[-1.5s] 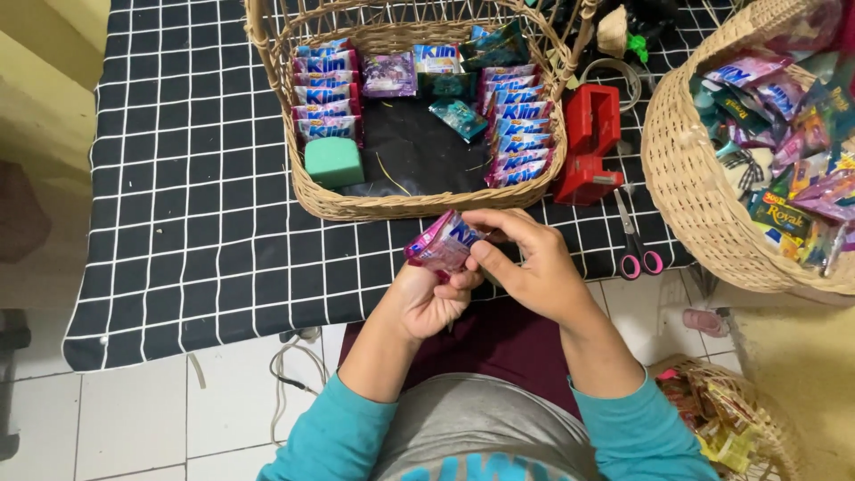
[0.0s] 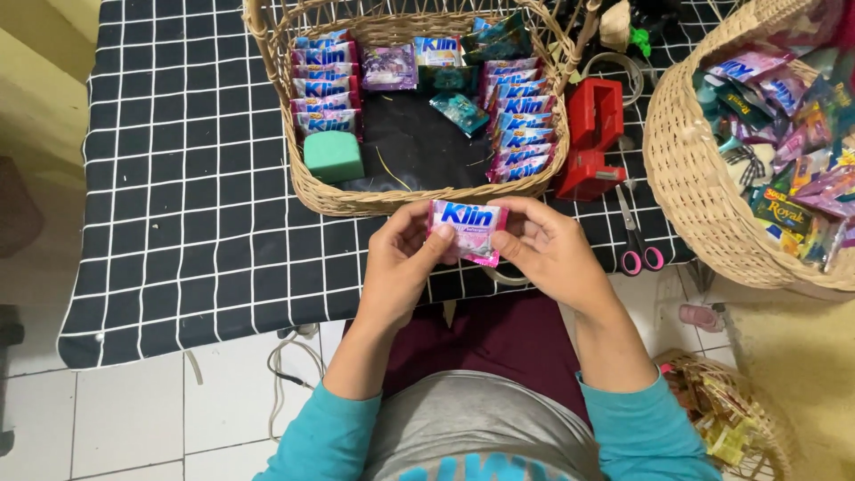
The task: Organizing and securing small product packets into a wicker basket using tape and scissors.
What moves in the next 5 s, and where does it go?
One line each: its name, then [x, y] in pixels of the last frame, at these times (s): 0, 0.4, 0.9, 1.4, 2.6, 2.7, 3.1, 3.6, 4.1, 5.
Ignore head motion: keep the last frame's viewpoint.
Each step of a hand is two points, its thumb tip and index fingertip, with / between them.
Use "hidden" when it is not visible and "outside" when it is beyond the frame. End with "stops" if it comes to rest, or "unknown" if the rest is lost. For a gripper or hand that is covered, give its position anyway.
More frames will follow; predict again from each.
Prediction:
pink Klin packet: [468, 230] [475, 223] [453, 219] [449, 220] [345, 112] [342, 103] [334, 111] [328, 117] [322, 132] [329, 135]
left hand: [452, 227]/[447, 203] [460, 231]/[450, 193] [437, 228]/[423, 190] [436, 228]/[421, 192] [373, 170]/[302, 123] [377, 166]/[299, 122] [360, 173]/[297, 119] [360, 183]/[305, 124] [359, 185]/[315, 130] [416, 209]/[376, 173]
right hand: [489, 237]/[488, 203] [493, 236]/[498, 200] [499, 212]/[496, 188] [474, 229]/[482, 181] [367, 113]/[362, 82] [363, 110]/[358, 87] [355, 110]/[349, 90] [353, 124]/[344, 101] [355, 136]/[334, 119] [551, 213]/[551, 192]

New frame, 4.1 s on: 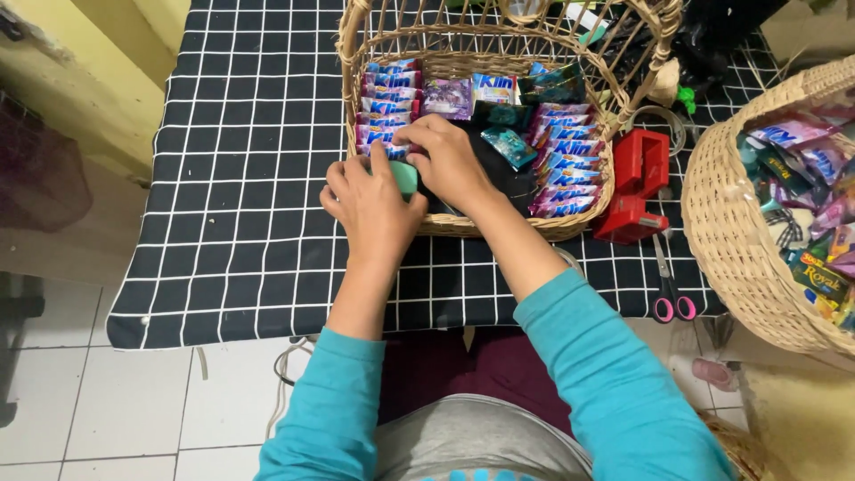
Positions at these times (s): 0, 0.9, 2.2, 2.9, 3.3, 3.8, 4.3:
roll of tape: [558, 274] [558, 274] [534, 272] [522, 270] [537, 268] [535, 269] [546, 263]
left hand: [408, 202]/[376, 147] [466, 232]/[434, 194] [543, 304]/[498, 227] [472, 237]/[493, 224] [550, 294]/[535, 228] [521, 261]/[528, 229] [528, 286]/[538, 264]
right hand: [409, 157]/[394, 139] [595, 250]/[596, 230] [550, 280]/[584, 263] [543, 304]/[544, 284] [535, 300]/[539, 281] [537, 298]/[541, 279] [544, 293]/[547, 274]

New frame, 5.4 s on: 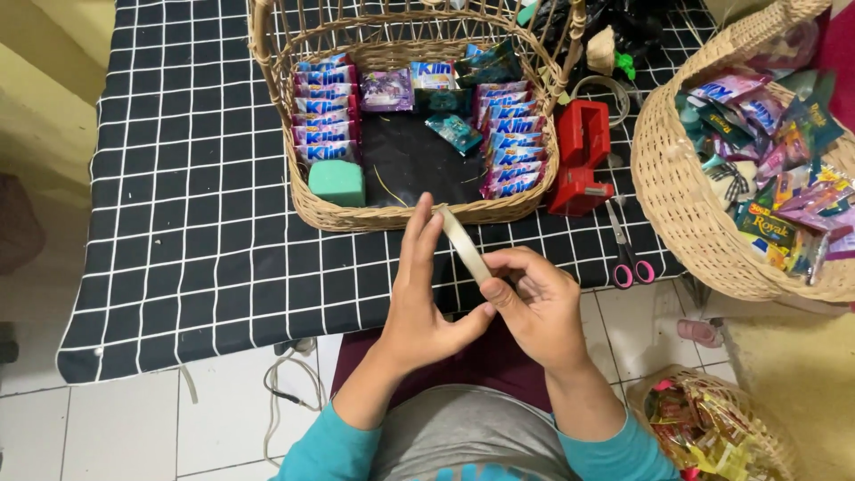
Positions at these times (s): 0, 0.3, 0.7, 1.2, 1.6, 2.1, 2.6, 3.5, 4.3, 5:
roll of tape: [464, 246] [462, 251] [465, 252] [461, 251] [459, 251] [455, 251] [455, 255] [455, 254] [463, 256] [466, 269]
left hand: [497, 300]/[439, 212] [493, 303]/[450, 214] [490, 299]/[453, 211] [485, 296]/[451, 209] [482, 299]/[450, 210] [481, 297]/[456, 210] [484, 297]/[460, 210] [484, 292]/[460, 207] [483, 277]/[462, 218] [471, 274]/[481, 248]
right hand: [480, 280]/[484, 260] [477, 282]/[488, 249] [482, 280]/[484, 249] [478, 275]/[484, 249] [494, 258]/[490, 248] [490, 250]/[491, 251] [488, 249]/[495, 251] [486, 245]/[493, 244] [498, 247]/[506, 256] [480, 252]/[491, 254]

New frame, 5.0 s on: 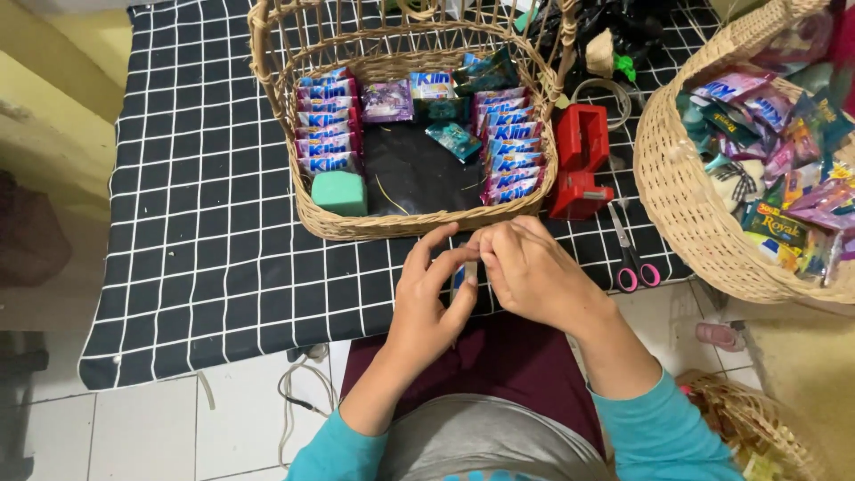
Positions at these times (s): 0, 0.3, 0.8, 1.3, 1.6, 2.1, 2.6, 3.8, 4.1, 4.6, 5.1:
roll of tape: [465, 274] [462, 268] [459, 269] [462, 259] [461, 258] [463, 247] [458, 245] [443, 269] [448, 269] [450, 266] [447, 275]
pink and black scissors: [629, 253] [629, 253] [628, 249] [631, 255] [660, 270] [544, 280] [534, 267] [625, 240] [636, 243] stops
left hand: [470, 279]/[479, 252] [472, 280]/[479, 265] [461, 270]/[469, 255] [464, 267]/[466, 232] [460, 265]/[467, 230] [462, 263]/[480, 233] [457, 268]/[475, 262] [467, 280]/[467, 247] [474, 275]/[474, 241] [478, 273]/[486, 231] [442, 155]/[454, 143]
right hand: [478, 256]/[489, 258] [488, 253]/[487, 239] [630, 267]/[636, 248] [636, 283]/[636, 252] [664, 305]/[674, 262] [568, 324]/[559, 276] [561, 291]/[544, 269] [638, 246]/[642, 235] [537, 245]/[540, 240] [496, 267]/[504, 270] [538, 267]/[552, 256]

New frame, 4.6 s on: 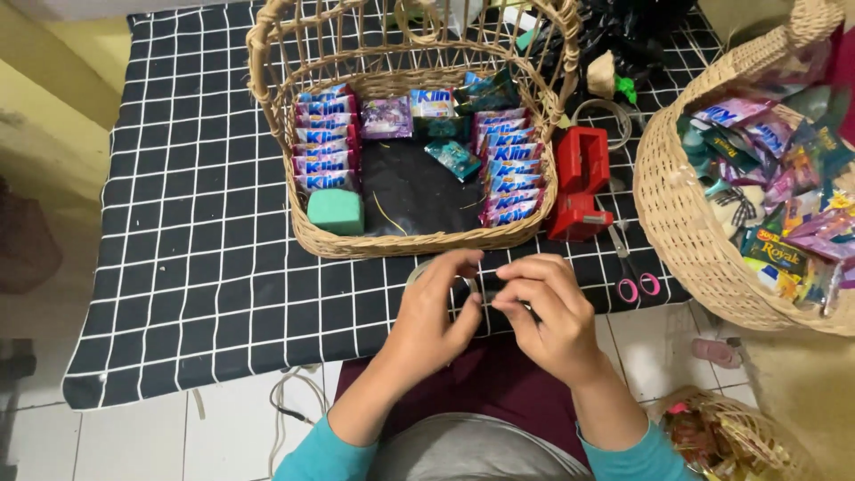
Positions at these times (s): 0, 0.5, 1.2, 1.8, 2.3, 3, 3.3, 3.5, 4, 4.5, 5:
teal packet: [453, 159] [459, 162] [458, 173] [445, 192] [450, 213] [452, 184] [456, 162] [446, 170] stops
left hand: [472, 298]/[481, 256] [439, 172]/[451, 161] [449, 194]/[444, 163] [449, 190]/[451, 169] [462, 215]/[451, 195] [428, 197]/[434, 165] [432, 176]/[437, 153] [424, 166]/[436, 149] [457, 192]/[457, 168] [465, 307]/[460, 284] [475, 300]/[456, 274]
right hand: [490, 294]/[497, 297] [533, 293]/[547, 282] [529, 312]/[536, 291] [510, 270]/[547, 233] [516, 251]/[521, 235] [553, 237]/[606, 201] [570, 250]/[617, 217] [600, 264]/[654, 235] [787, 246]/outside [805, 235]/outside [735, 240]/[834, 169]

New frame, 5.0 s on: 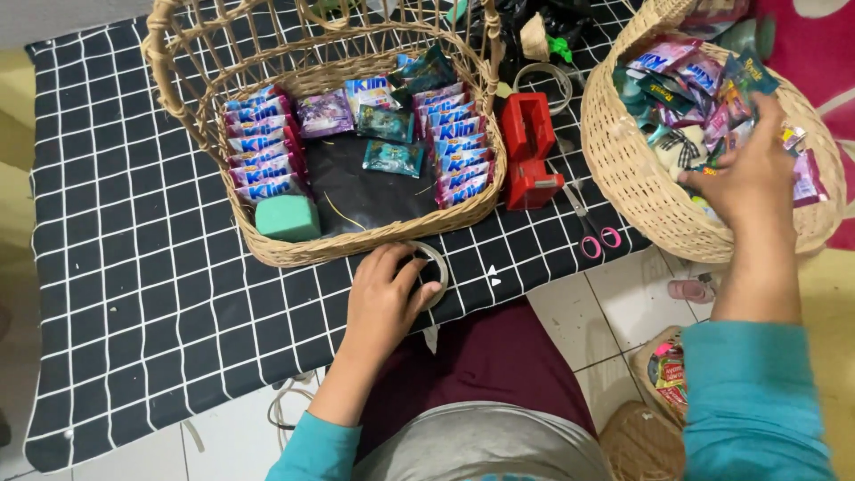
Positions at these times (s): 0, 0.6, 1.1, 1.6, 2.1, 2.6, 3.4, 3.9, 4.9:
pink Klin packet: [664, 57] [664, 57] [664, 57] [660, 53] [717, 59] [454, 236] [399, 250] [392, 258] [390, 279]
left hand: [441, 283]/[420, 261] [434, 276]/[420, 267] [434, 277]/[424, 267] [434, 276]/[424, 268] [429, 275]/[423, 261] [391, 224]/[446, 213] [418, 253]/[386, 233] [415, 265]/[380, 241] [406, 279]/[360, 250]
right hand: [680, 181]/[759, 98] [699, 176]/[759, 82] [672, 90]/outside [660, 80]/[674, 1] [698, 55]/outside [496, 251]/[524, 315] [437, 270]/[449, 261] [426, 247]/[438, 247] [409, 263]/[408, 272]

